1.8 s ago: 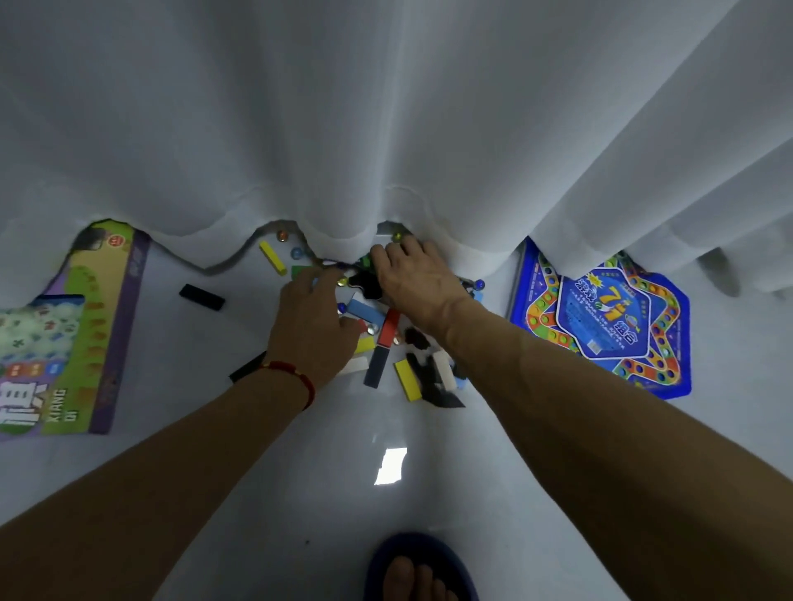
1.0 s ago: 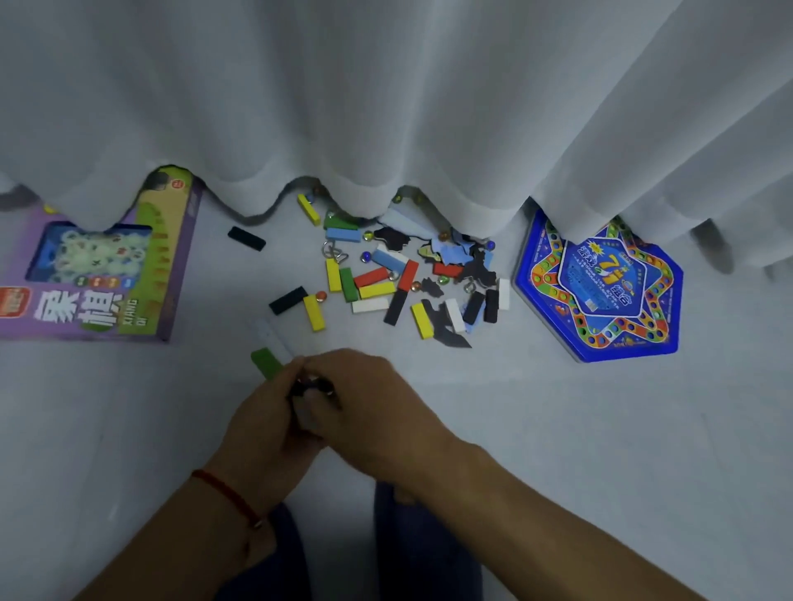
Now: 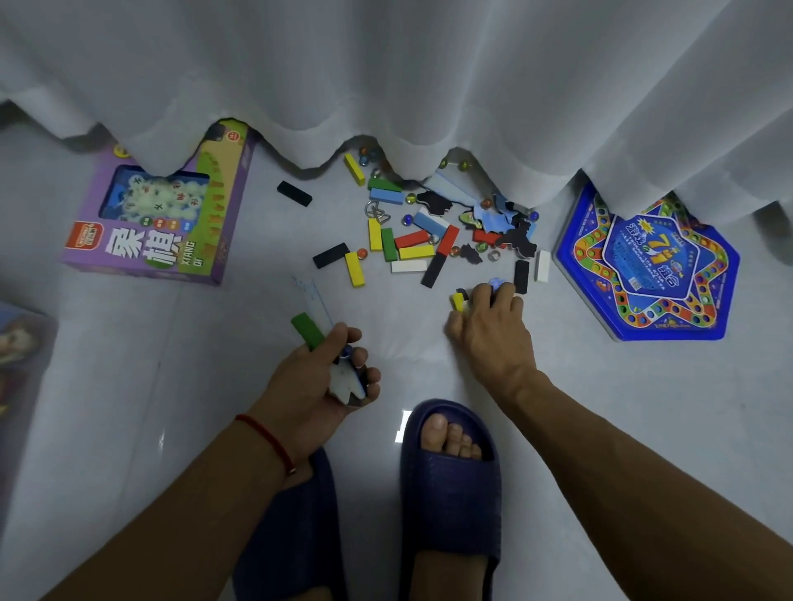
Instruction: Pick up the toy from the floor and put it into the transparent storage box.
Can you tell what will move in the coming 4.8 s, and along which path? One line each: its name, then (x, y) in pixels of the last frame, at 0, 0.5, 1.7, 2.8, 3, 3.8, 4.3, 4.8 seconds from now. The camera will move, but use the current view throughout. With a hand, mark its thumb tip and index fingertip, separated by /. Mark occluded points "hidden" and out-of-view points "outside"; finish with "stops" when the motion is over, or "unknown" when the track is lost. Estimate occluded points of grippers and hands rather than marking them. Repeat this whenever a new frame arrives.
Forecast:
bunch of pale flat animal cutouts: (344, 377) (341, 385) outside hidden hidden hidden hidden hidden
yellow block with flat toy pieces: (460, 300) (469, 298) outside hidden hidden hidden hidden hidden
black block: (522, 276) (522, 276) (522, 276) (522, 276) (516, 280) (516, 320) (509, 314) (397, 353)
white block: (543, 265) (543, 265) hidden hidden hidden (519, 301) (503, 304) (381, 340)
left hand: (345, 327)/(362, 339) (339, 333)/(357, 347) outside (345, 347)/(358, 343) (342, 346)/(356, 342) (360, 363)/(372, 360) (368, 356)/(378, 354) (379, 318)/(416, 328)
right hand: (459, 308)/(478, 294) (476, 310)/(480, 291) outside (473, 295)/(544, 247) (481, 294)/(527, 269) (489, 316)/(528, 294) (483, 316)/(509, 303) (362, 356)/(378, 335)

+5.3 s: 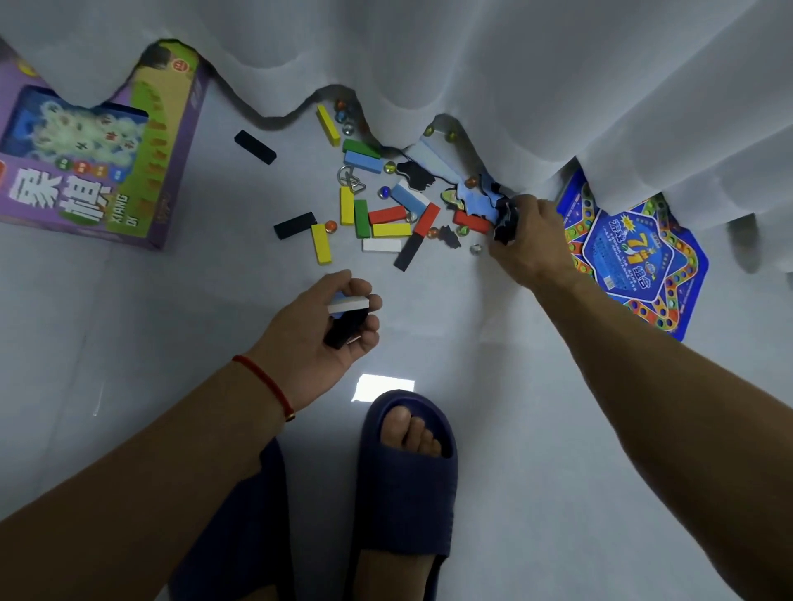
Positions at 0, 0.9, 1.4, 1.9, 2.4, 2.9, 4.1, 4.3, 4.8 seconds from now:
black block: (346, 327) (326, 347) outside hidden hidden hidden hidden hidden hidden
white block: (348, 305) (329, 323) outside hidden hidden hidden hidden hidden hidden
blue block with flat animal cutouts: (506, 221) (518, 246) (270, 267) hidden hidden hidden hidden hidden hidden
orange ping-pong ball: hidden hidden hidden hidden hidden (517, 147) (387, 245) (391, 232) (417, 276)
white ping-pong ball: hidden hidden hidden hidden hidden hidden (439, 216) (468, 262) (468, 262)
left hand: (351, 274)/(367, 291) (330, 290)/(353, 308) outside unknown
right hand: (495, 236)/(514, 207) (497, 246)/(514, 241) (267, 215)/(211, 245) unknown

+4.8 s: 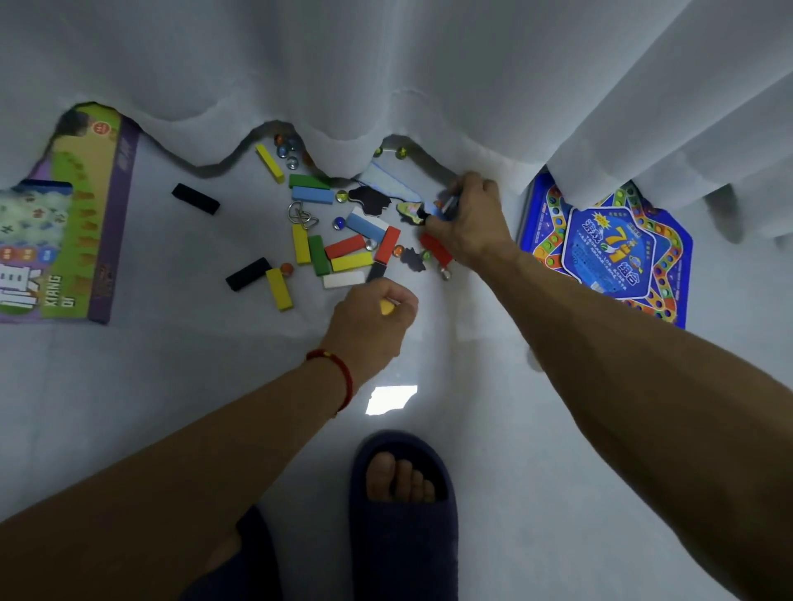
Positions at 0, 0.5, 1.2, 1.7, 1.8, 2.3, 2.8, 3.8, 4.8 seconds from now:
orange ping-pong ball: (387, 306) hidden hidden hidden hidden hidden outside stops
white ping-pong ball: (432, 289) (432, 289) (592, 380) (425, 377) (384, 377) hidden outside stops
blue flat animal cutouts: (444, 207) (456, 360) (405, 406) (271, 441) (183, 444) hidden hidden hidden hidden
blue marble: (497, 228) (497, 228) (497, 228) (497, 228) (497, 228) hidden hidden (500, 238) (307, 356)
red block with dark animal cutout: (435, 248) (435, 248) (435, 248) (435, 248) (435, 248) (435, 248) (435, 248) (435, 248) (458, 260)
left hand: (412, 293)/(413, 295) (476, 329)/(495, 339) (427, 369)/(424, 385) (252, 407)/(262, 394) (137, 414)/(145, 395) unknown
right hand: (426, 218)/(451, 194) (476, 381)/(481, 345) (580, 363)/(578, 364) (395, 347)/(389, 353) (335, 372)/(317, 370) unknown

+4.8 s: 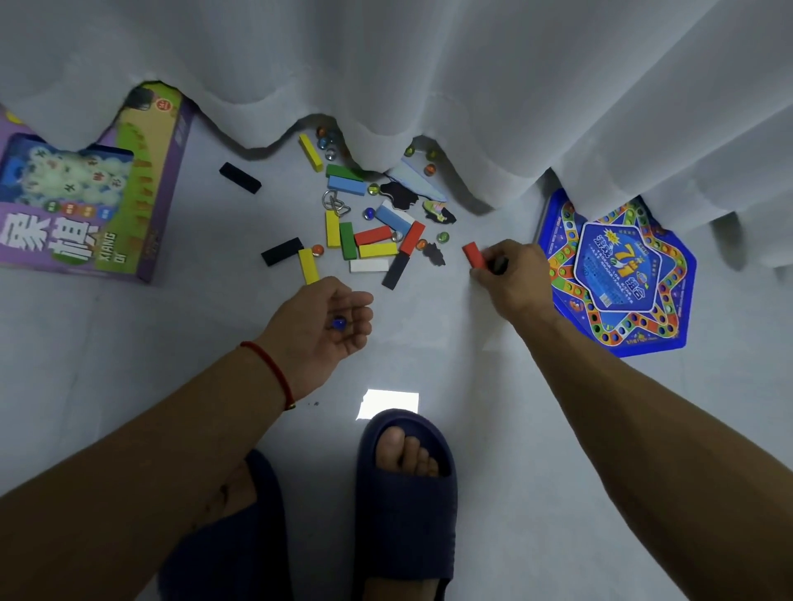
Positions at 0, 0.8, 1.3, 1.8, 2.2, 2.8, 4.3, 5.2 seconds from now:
red block with dark animal cutout: (476, 258) (351, 319) (338, 321) (332, 339) (223, 354) hidden hidden hidden
small dark cutout with marbles: (434, 253) (434, 253) (428, 251) (444, 274) (400, 279) outside hidden hidden
left hand: (349, 295)/(375, 304) (363, 292)/(376, 305) (350, 296)/(360, 308) (343, 311)/(355, 325) (224, 326)/(253, 314) unknown
right hand: (473, 265)/(483, 257) (446, 232)/(452, 223) (414, 249)/(414, 239) (437, 282)/(441, 261) (398, 266)/(385, 263) unknown

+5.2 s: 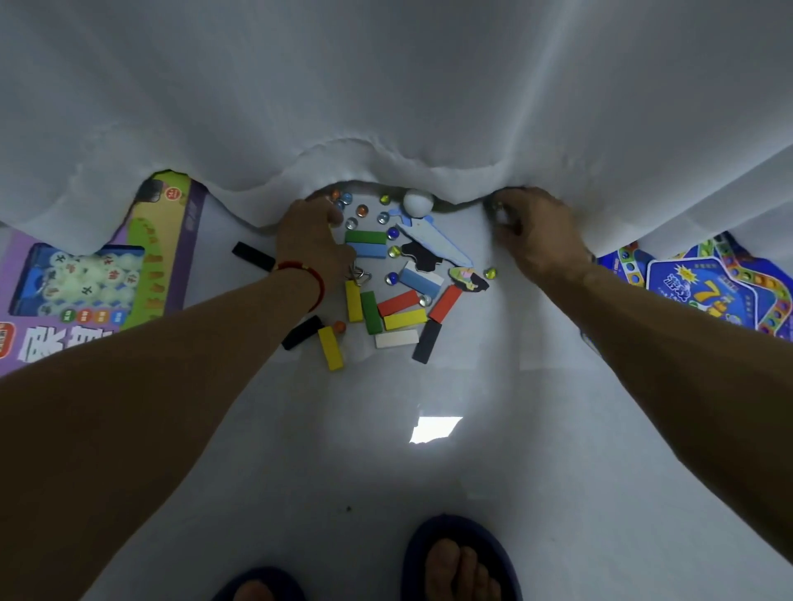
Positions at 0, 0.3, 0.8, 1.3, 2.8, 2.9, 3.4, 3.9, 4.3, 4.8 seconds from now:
yellow block: (330, 229) (333, 234) (329, 315) (349, 434) (303, 566) (297, 559) (263, 526) (252, 521) (67, 528) outside
bunch of red, yellow and white blocks: (404, 318) (404, 318) (404, 318) (404, 318) (335, 546) (293, 559) (223, 574) (215, 567) outside outside
yellow-green marble: (491, 273) (491, 273) (405, 413) (311, 567) outside outside outside outside outside hidden
left hand: (345, 252)/(337, 221) (345, 246)/(339, 222) (332, 322)/(335, 301) (348, 393)/(366, 401) (296, 526)/(330, 534) (283, 520)/(338, 507) (231, 507)/(246, 523) (216, 504)/(245, 503) outside/(34, 509) unknown
right hand: (504, 227)/(492, 210) (508, 232)/(506, 229) (517, 325)/(518, 319) (327, 397)/(331, 382) (317, 563)/(317, 517) (263, 587)/(264, 522) outside outside (196, 521)/(170, 567) unknown

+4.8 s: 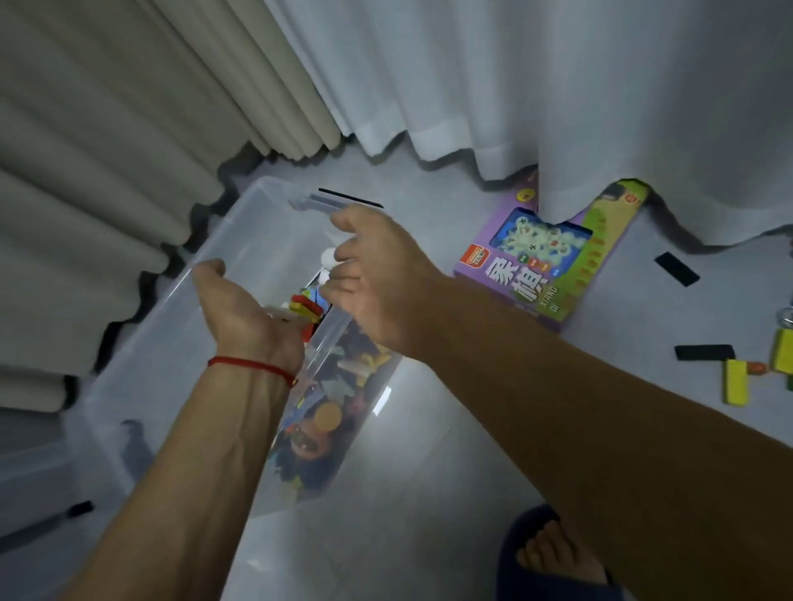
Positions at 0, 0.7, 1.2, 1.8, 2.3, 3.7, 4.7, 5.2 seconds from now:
yellow block: (736, 382) (736, 382) (727, 363) hidden hidden (580, 352) hidden hidden
black block: (704, 353) (704, 353) (710, 354) hidden hidden (598, 382) hidden hidden
black and green flat cutout: outside outside outside outside outside (778, 397) hidden hidden
left hand: (232, 252)/(255, 266) (720, 391)/(710, 355) (708, 372)/(698, 348) (695, 378)/(700, 359) outside (592, 301)/(603, 316) (499, 319)/(501, 281) outside
right hand: (328, 222)/(316, 247) outside outside outside outside outside/(757, 386) (739, 388)/(702, 403) outside

